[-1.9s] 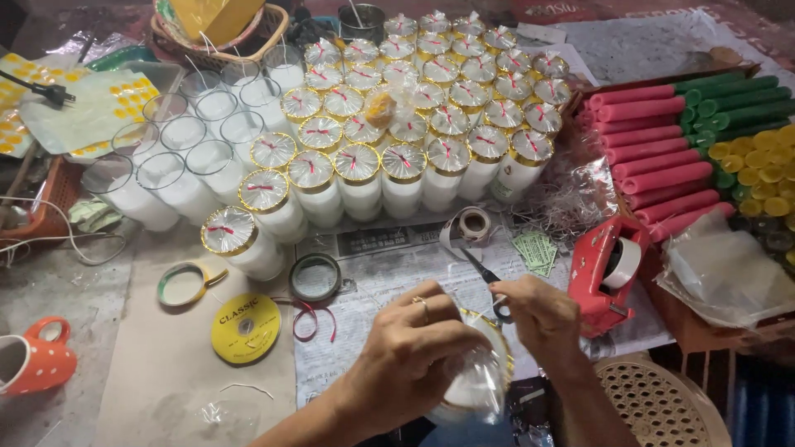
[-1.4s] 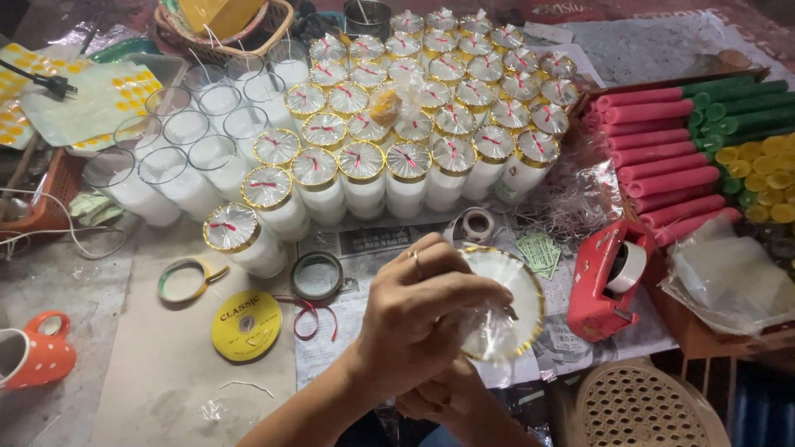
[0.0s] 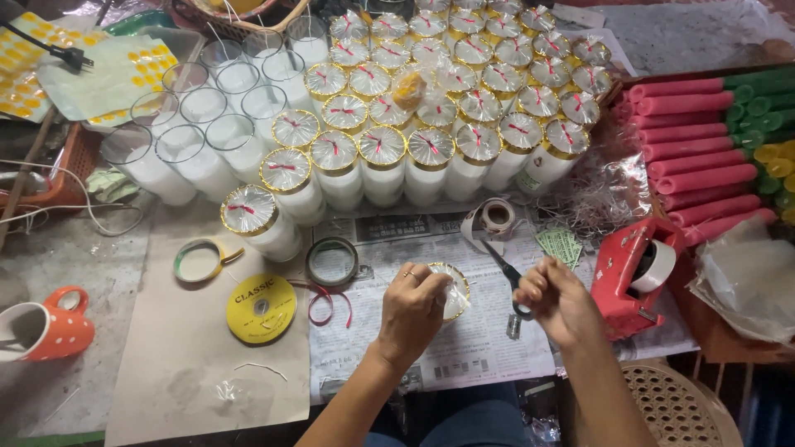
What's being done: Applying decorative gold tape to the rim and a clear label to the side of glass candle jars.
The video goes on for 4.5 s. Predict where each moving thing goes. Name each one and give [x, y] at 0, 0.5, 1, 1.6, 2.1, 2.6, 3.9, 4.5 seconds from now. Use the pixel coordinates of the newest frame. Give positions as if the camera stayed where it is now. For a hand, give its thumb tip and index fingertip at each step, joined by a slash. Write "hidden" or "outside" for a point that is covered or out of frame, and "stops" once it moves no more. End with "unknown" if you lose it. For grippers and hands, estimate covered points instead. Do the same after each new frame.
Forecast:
piece of white string: hidden [464, 348] [443, 346] [431, 347] [416, 279] [418, 261] [418, 281] [419, 277]
left hand: [439, 281]/[447, 287] [442, 287]/[433, 290] [445, 275]/[428, 277] [435, 271]/[412, 276] [411, 295]/[419, 294] [415, 274]/[418, 272] [408, 275]/[410, 277] [407, 275]/[411, 274]
right hand: [547, 264]/[544, 274] [496, 339]/[483, 351] [458, 384]/[444, 395] [407, 404]/[410, 411] [359, 241]/[367, 251] [415, 250]/[421, 256] [421, 236]/[420, 247] [403, 268]/[397, 271]

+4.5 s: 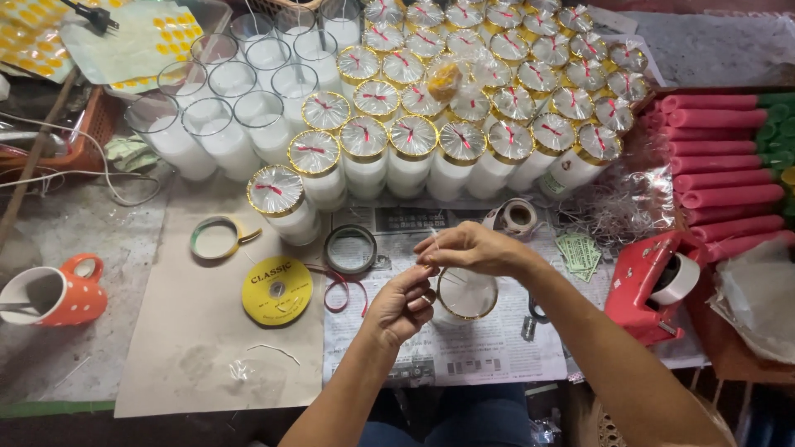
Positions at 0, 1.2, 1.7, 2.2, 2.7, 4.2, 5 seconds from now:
black-handled scissors: [537, 308] [536, 282] [544, 283] [511, 387] [502, 384] [482, 385] [476, 340]
piece of white string: [447, 273] [489, 258] [469, 261] [454, 267] hidden hidden [434, 253]
left hand: [430, 270]/[434, 270] [444, 315]/[441, 317] [467, 245]/[463, 254] [448, 247]/[445, 255] [492, 254]/[489, 257] [493, 251]/[473, 274] [438, 282]/[438, 290]
right hand: [429, 262]/[422, 265] [537, 294]/[545, 283] [551, 310]/[554, 286] [531, 424]/[483, 382] [521, 426]/[472, 387] [510, 416]/[450, 382] [491, 361]/[454, 337]

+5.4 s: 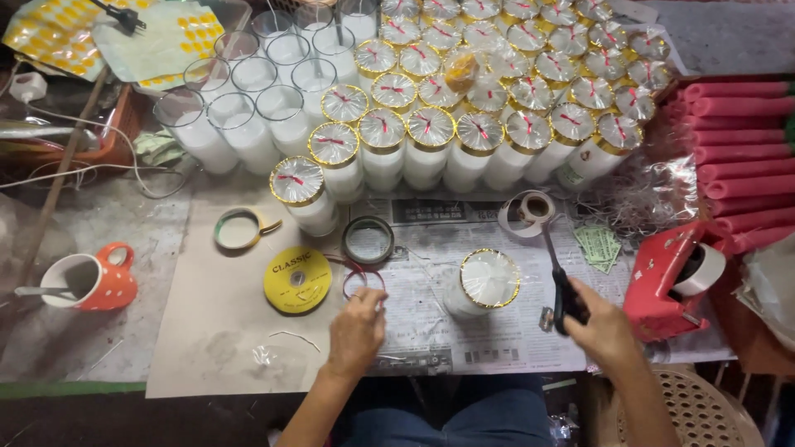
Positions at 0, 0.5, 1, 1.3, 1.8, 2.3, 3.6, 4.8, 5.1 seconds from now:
black-handled scissors: [560, 281] [544, 267] [572, 272] [572, 272] [572, 272] [572, 272] [572, 272] [572, 272] [552, 268]
yellow spool of red ribbon: [297, 279] [297, 279] [297, 279] [313, 289] [329, 291] [335, 291] [360, 300] stops
piece of white string: [378, 313] [414, 335] stops
left hand: [381, 309]/[388, 297] [383, 285]/[383, 289] [470, 315]/[470, 313] [475, 285]/[473, 283] [485, 281]/[495, 283] [467, 252]/[470, 241] [485, 276]/[488, 254] [483, 288]/[475, 294] [497, 315]/[514, 238]
right hand: [558, 320]/[566, 278] [547, 291]/[547, 271] [491, 315]/[486, 304] [519, 299]/[516, 301] [509, 257]/[509, 257] [486, 262]/[482, 256] [494, 266]/[491, 263] [485, 242]/[477, 235] [546, 289]/[548, 276]

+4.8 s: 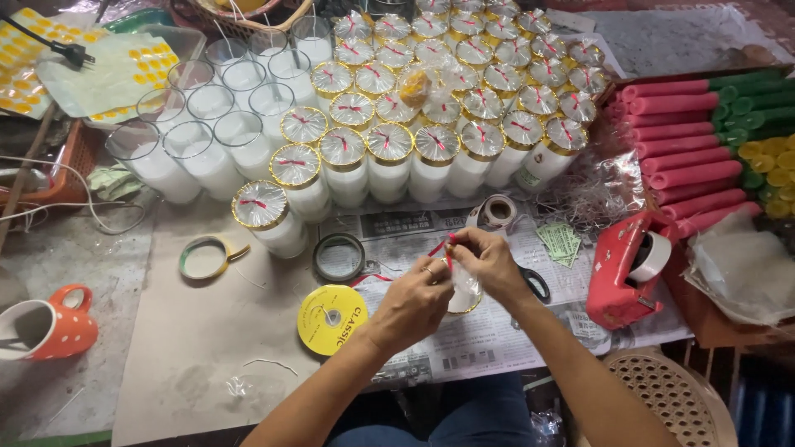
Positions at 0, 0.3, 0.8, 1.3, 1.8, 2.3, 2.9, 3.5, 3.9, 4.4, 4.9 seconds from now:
gold-rimmed candle jar wrapped in cellophane: [457, 294] [457, 294] [457, 294] [457, 294] [457, 294] [457, 294] [457, 294] [457, 294] [457, 294] [457, 294] [450, 276]
black-handled scissors: [532, 281] [512, 266] [526, 290] [488, 335] [464, 308] [557, 309] [514, 286] [514, 285] [515, 280] [533, 272] [525, 263]
left hand: [450, 291]/[443, 299] [464, 317]/[473, 241] [461, 285]/[446, 247] [437, 265]/[425, 274] [432, 264]/[425, 276] [465, 279]/[471, 249] [461, 255]/[469, 249] [473, 253]/[481, 249] [488, 255]/[493, 253] [349, 313]/[356, 309] [375, 339]/[341, 282]
right hand: [449, 247]/[442, 241] [515, 287]/[516, 273] [523, 303]/[525, 284] [498, 365]/[465, 348] [470, 327]/[447, 317] [560, 338]/[542, 302] [519, 321]/[512, 268] [532, 304]/[508, 271] [526, 304]/[502, 274] [551, 292]/[541, 268] [431, 300]/[446, 231]

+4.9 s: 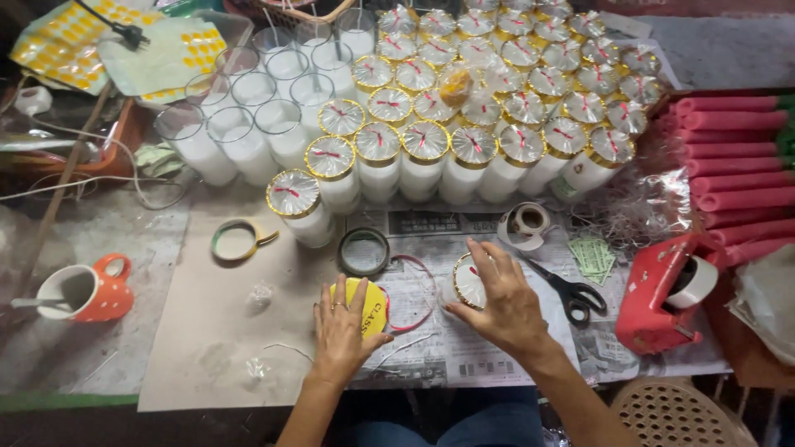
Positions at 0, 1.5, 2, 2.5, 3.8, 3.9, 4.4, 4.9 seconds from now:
gold-rimmed candle jar wrapped in cellophane: [473, 284] [396, 193] stops
yellow spool of red ribbon: [356, 309] [230, 273] [208, 235] [329, 272] [376, 309] [352, 305] [239, 299] [239, 297]
left hand: [390, 337]/[361, 278] [274, 276]/[204, 254] [253, 270]/[183, 210] [367, 322]/[332, 242] [367, 313]/[365, 294] [350, 305]/[344, 284] [241, 302]/[226, 287] [229, 265]/[197, 247]
right hand: [450, 306]/[472, 238] [483, 283]/[504, 244] [469, 322]/[475, 296] [393, 288]/[361, 307] [540, 232]/[538, 230] [561, 228]/[558, 227] [575, 223]/[564, 222] [372, 220]/[359, 212]

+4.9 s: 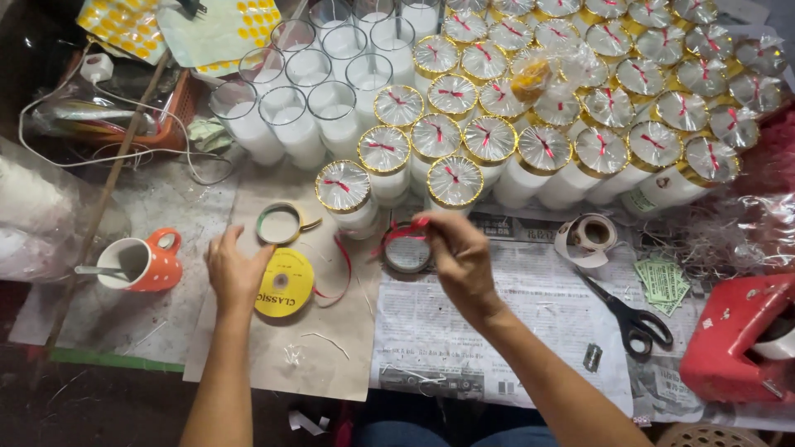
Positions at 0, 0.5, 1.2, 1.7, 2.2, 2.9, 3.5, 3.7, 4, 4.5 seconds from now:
plain glass jar with white candle: [248, 123] [246, 126] [180, 178] [427, 302] [513, 302] [506, 297] stops
left hand: [272, 250]/[243, 229] [264, 140]/[208, 110] [198, 186]/[136, 177] [427, 319]/[385, 257] [508, 335]/[499, 266] [457, 331]/[458, 298] stops
right hand: [427, 229]/[413, 220] [584, 389]/[583, 364] [583, 397]/[580, 377] [436, 320]/[448, 289] [542, 393]/[537, 376] [649, 293]/[660, 292] [661, 285]/[661, 291] [674, 284]/[668, 289] [673, 284]/[678, 284] [677, 285]/[671, 288]

